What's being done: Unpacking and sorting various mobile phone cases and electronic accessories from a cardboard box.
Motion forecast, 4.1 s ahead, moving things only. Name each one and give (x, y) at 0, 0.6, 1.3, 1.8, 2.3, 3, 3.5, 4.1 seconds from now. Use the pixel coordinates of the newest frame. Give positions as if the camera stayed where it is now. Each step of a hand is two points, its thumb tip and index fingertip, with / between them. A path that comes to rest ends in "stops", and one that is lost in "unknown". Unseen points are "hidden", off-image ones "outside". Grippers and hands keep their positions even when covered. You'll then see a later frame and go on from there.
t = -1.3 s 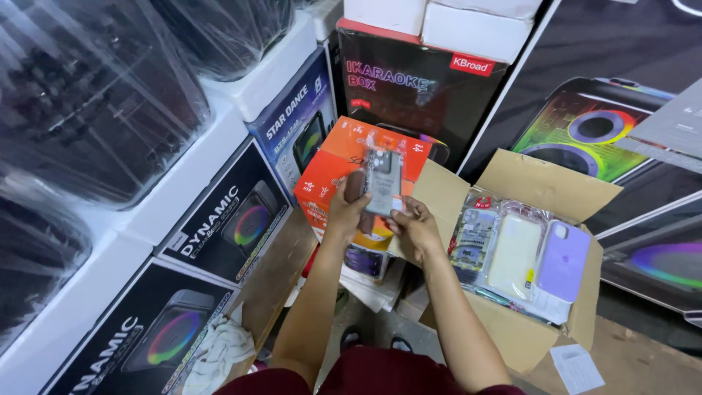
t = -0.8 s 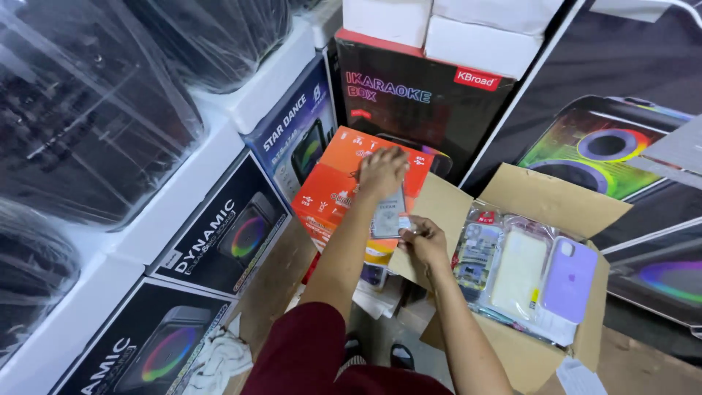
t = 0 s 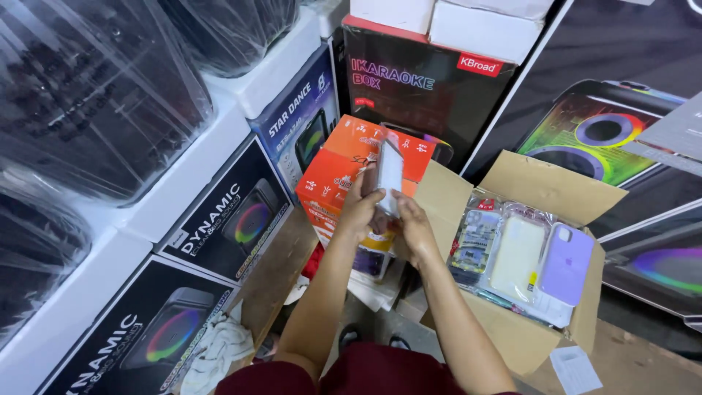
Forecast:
phone cases in clear plastic packaging: (389, 178) (399, 202) (411, 201) (263, 276) outside outside outside hidden
dark brown phone case: (370, 189) (384, 173) (343, 173) (331, 189) stops
left hand: (389, 190)/(370, 164) (423, 185)/(432, 175) (362, 172)/(361, 156) (251, 278)/(246, 272) outside outside outside (359, 307)/(373, 271)
right hand: (400, 198)/(391, 191) (402, 218)/(413, 204) (424, 232)/(437, 217) (312, 320)/(303, 292) outside outside outside (499, 277)/(517, 256)

